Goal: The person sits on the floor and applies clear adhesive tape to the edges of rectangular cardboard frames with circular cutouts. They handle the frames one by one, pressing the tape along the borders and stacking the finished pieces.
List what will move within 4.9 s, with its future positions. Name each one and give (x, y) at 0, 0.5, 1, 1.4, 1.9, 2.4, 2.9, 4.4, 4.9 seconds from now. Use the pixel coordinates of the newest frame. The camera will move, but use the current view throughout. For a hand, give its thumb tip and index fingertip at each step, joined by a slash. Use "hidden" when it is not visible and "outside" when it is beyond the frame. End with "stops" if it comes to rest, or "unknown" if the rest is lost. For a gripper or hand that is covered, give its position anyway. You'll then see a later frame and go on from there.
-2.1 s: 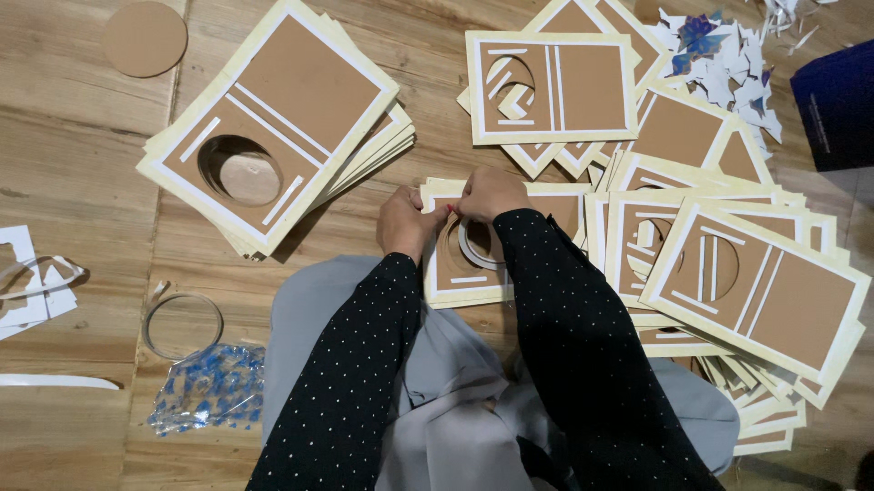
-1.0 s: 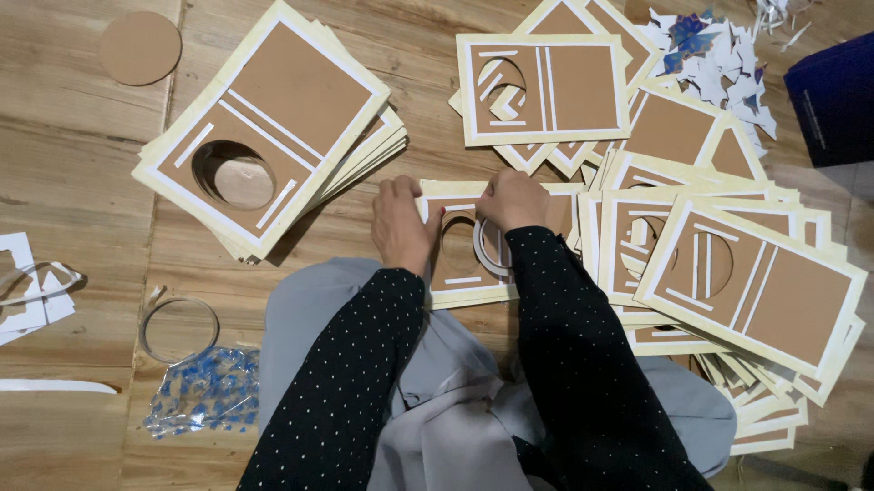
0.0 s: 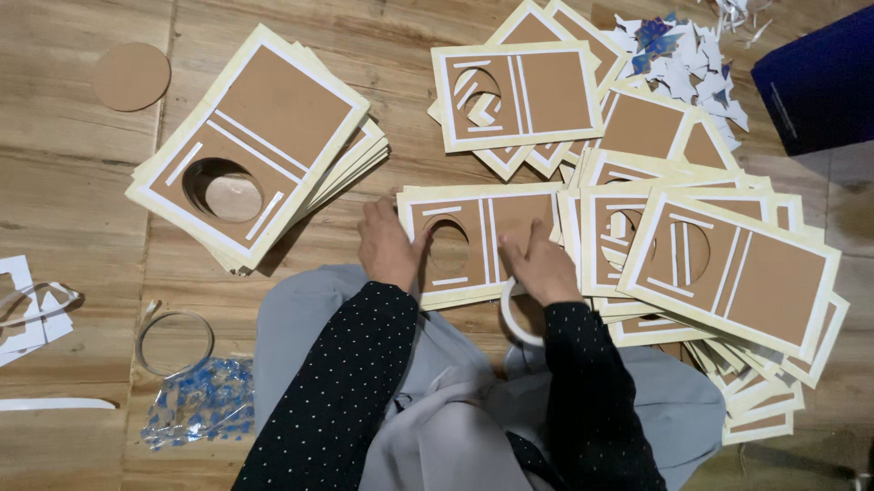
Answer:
roll of white tape: (526, 312) (515, 384) (544, 297) (558, 277) (469, 306) (540, 315) (503, 353) (498, 350) (523, 318)
cardboard frame with circular cutout: (485, 243) (480, 246) (487, 156) (529, 121) stops
cardboard frame with circular cutout: hidden hidden (488, 278) (490, 251) stops
left hand: (426, 234)/(391, 209) (421, 227)/(407, 219) (329, 195)/(352, 191) (415, 248)/(407, 238) (463, 277)/(459, 273) (420, 273)/(400, 266) (427, 272)/(418, 265) (416, 265)/(402, 225) (502, 344)/(529, 288)
right hand: (501, 239)/(534, 226) (491, 314)/(486, 325) (530, 210)/(519, 214) (536, 216)/(517, 222) (461, 288)/(468, 267) (477, 298)/(473, 279) (483, 308)/(475, 287) (471, 327)/(466, 305) (522, 264)/(526, 231)

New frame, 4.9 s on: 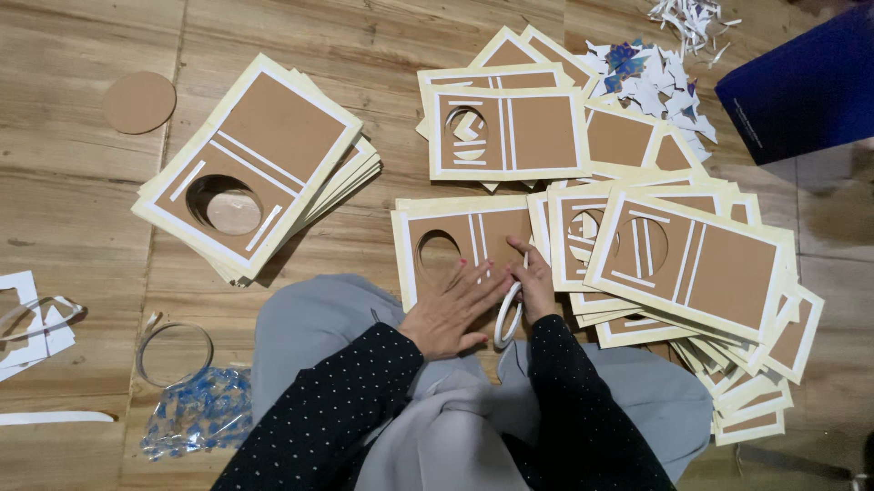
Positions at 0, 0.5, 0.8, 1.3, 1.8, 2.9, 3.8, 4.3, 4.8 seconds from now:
roll of white tape: (509, 315) (499, 312) (477, 307) (448, 323) (447, 323) (480, 321) (477, 323) (475, 318) (519, 325)
left hand: (490, 339)/(513, 282) (445, 286)/(414, 220) (400, 276)/(391, 242) (402, 294)/(400, 290) (402, 293)/(398, 290) (411, 284)/(396, 272) (434, 303)/(445, 288) (438, 303)/(438, 292) (412, 275)/(417, 254)
right hand: (507, 262)/(509, 232) (490, 256)/(499, 246) (478, 267)/(474, 274) (430, 296)/(432, 291) (430, 290)/(431, 288) (458, 292)/(459, 288) (461, 286)/(460, 288) (460, 284)/(461, 286) (498, 278)/(517, 244)

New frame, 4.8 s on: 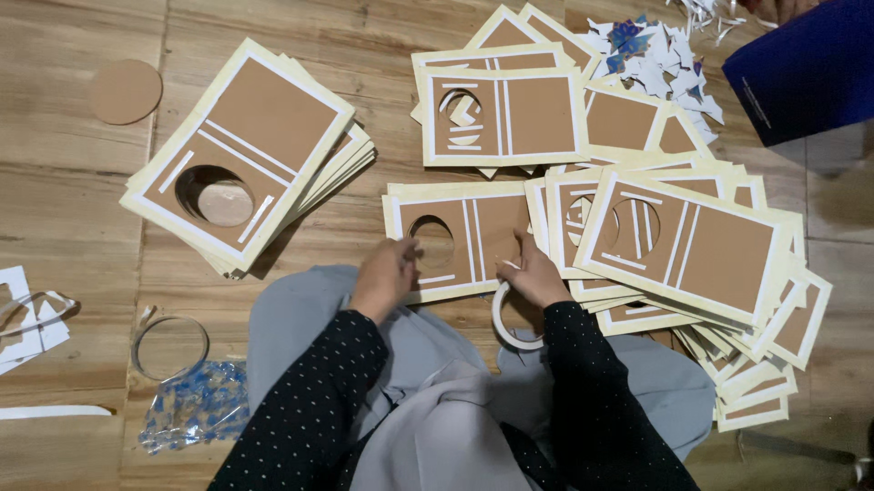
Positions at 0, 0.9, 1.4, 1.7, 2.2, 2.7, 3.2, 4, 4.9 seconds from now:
roll of white tape: (519, 315) (455, 246) (440, 243) (442, 243) (470, 238) (467, 242) (469, 242) (499, 318) (539, 315)
cardboard frame with circular cutout: (470, 241) (467, 237) (467, 237) (467, 237) (467, 237) (467, 237) (467, 237) (469, 237) (487, 240)
left hand: (409, 266)/(415, 245) (391, 228)/(400, 227) (388, 232)/(401, 220) (395, 234)/(409, 215) (399, 232)/(406, 217) (397, 231)/(406, 216) (422, 229)/(437, 209) (405, 243)/(380, 226) (455, 231)/(438, 204)
right hand: (497, 269)/(516, 233) (431, 221)/(434, 215) (424, 211)/(427, 207) (424, 210)/(427, 207) (442, 209)/(446, 205) (446, 213)/(448, 208) (452, 208)/(450, 211) (466, 256)/(503, 231) (546, 268)/(550, 226)

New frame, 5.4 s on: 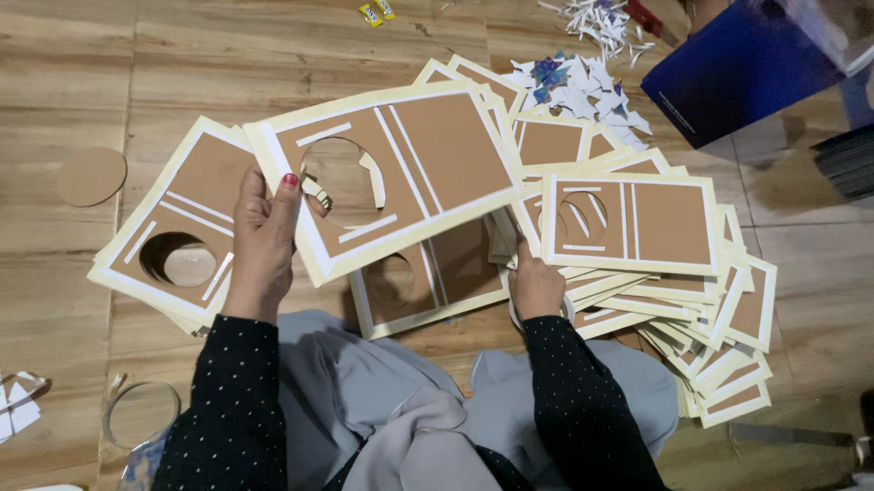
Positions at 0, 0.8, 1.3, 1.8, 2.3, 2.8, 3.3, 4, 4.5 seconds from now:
roll of white tape: (520, 312) (425, 339) (428, 337) (446, 335) (427, 338) (426, 338) (425, 337) (441, 334) (450, 337)
left hand: (290, 177)/(286, 158) (362, 306)/(355, 299) (359, 273)/(364, 246) (355, 261)/(336, 230) (373, 315)/(369, 311) (372, 318)/(369, 317) (379, 321)/(370, 316) (365, 307)/(366, 300) (364, 308)/(366, 302)
right hand: (515, 275)/(525, 240) (409, 314)/(413, 307) (403, 312)/(407, 311) (422, 308)/(425, 310) (397, 316)/(403, 315) (399, 317)/(403, 316) (397, 316)/(402, 316) (411, 318)/(420, 312) (425, 312)/(430, 307)

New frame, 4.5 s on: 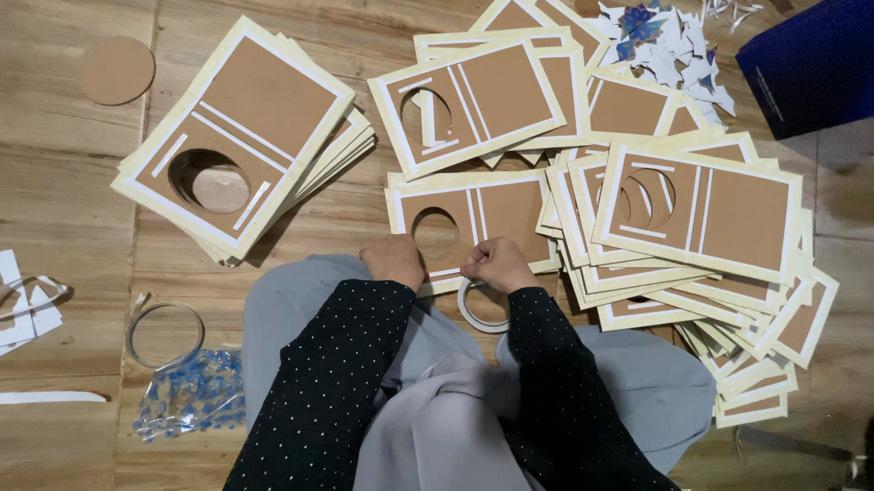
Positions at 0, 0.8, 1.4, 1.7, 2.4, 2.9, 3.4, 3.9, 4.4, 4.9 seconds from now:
roll of white tape: (486, 304) (483, 295) (479, 308) (481, 308) (483, 258) (464, 236) (446, 233) stops
left hand: (401, 261)/(403, 254) (439, 286)/(451, 267) (439, 290)/(444, 270) (442, 286)/(448, 271) (379, 204)/(384, 198) (405, 207)/(407, 204) (413, 208)/(411, 212) (400, 214)/(395, 212) (402, 213)/(393, 214) (407, 208)/(391, 212)
right hand: (464, 275)/(469, 270) (464, 270)/(468, 268) (461, 271)/(464, 268) (477, 256)/(475, 251) (450, 210)/(466, 216) (435, 219)/(440, 211) (425, 210)/(427, 206) (428, 208)/(426, 201) (429, 203)/(423, 207) (429, 200)/(430, 200)

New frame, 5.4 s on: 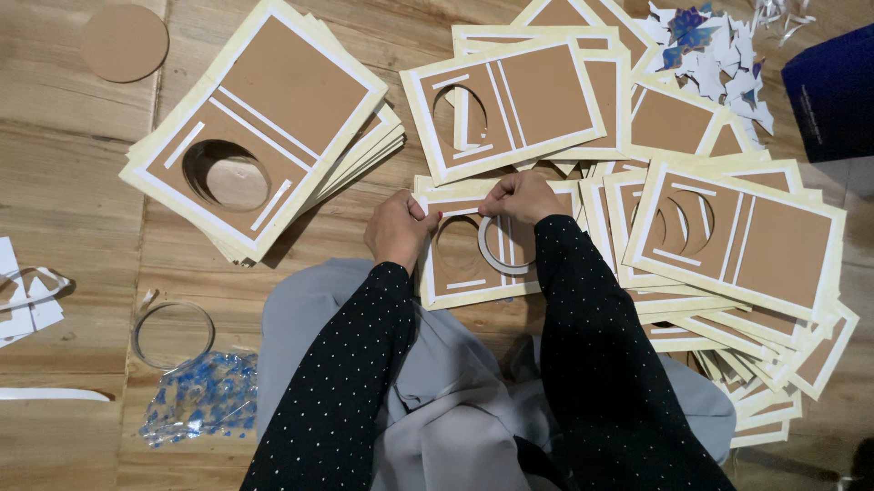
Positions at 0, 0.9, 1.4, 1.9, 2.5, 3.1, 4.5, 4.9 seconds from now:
roll of white tape: (509, 243) (500, 242) (537, 213) (549, 353) (565, 356) (517, 329) (480, 326) (481, 324)
cardboard frame with circular cutout: (501, 241) (501, 241) (501, 241) (499, 240) (492, 231) (498, 88) stops
cardboard frame with circular cutout: hidden hidden hidden hidden (553, 241) (505, 248) stops
left hand: (439, 218)/(419, 221) (452, 225)/(466, 206) (452, 231)/(463, 212) (436, 239)/(409, 217) (473, 203)/(463, 180) (445, 220)/(430, 212) (432, 281)/(424, 288) (435, 294)/(420, 285)
right hand: (483, 211)/(487, 206) (484, 204)/(486, 206) (480, 198)/(477, 197) (528, 275)/(567, 258) (573, 293)/(583, 285) (512, 311)/(518, 293) (466, 291)/(468, 292) (465, 289)/(467, 290)

